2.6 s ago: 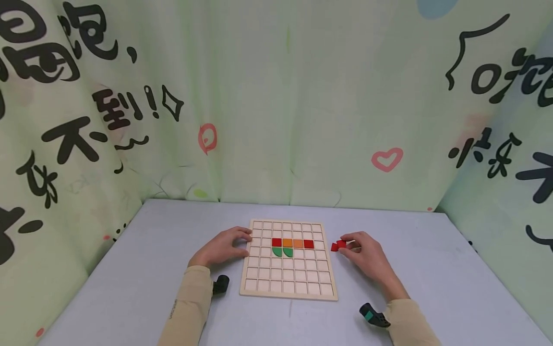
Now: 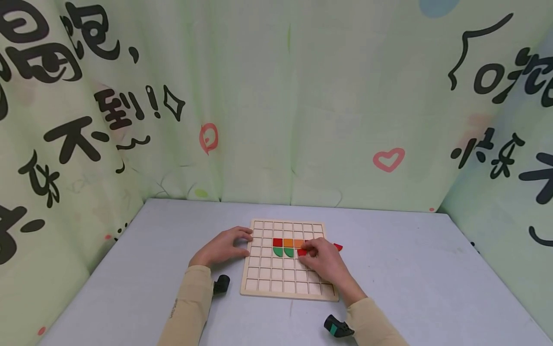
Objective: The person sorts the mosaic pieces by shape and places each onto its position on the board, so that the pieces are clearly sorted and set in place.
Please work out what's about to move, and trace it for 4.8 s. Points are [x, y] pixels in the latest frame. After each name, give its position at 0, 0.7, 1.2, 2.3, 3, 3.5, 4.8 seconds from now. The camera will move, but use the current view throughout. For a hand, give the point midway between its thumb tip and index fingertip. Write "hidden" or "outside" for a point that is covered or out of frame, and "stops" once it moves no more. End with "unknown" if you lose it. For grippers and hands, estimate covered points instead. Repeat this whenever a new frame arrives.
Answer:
right hand: [307, 251] [306, 251] [305, 250] [305, 251] [306, 250] [319, 247] [345, 244]

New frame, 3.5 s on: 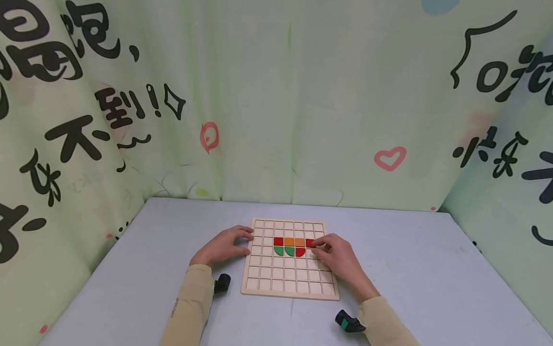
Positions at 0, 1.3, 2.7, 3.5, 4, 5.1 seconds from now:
right hand: [320, 246] [346, 243] [344, 245] stops

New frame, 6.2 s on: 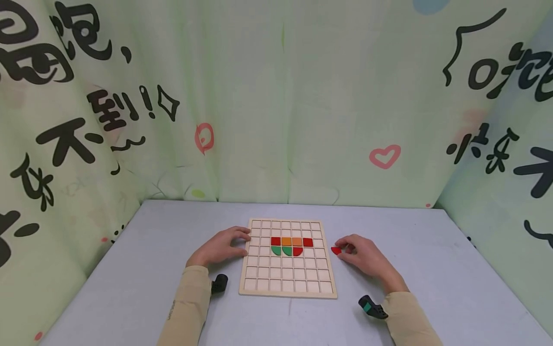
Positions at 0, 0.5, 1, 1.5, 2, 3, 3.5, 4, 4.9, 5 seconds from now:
red quarter-circle mosaic piece: [336, 250] [335, 244] [312, 247] [309, 251] stops
right hand: [343, 248] [340, 244] [318, 247] stops

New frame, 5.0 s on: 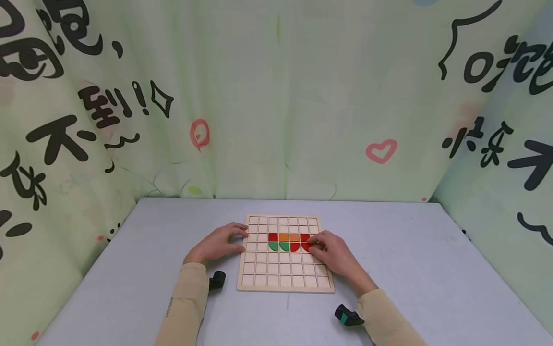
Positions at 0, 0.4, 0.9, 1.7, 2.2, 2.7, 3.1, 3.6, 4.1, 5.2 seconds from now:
right hand: [315, 245] [315, 244] [314, 244] [312, 244] [305, 246] [305, 244] [304, 242] [310, 239] [304, 239] [304, 244]

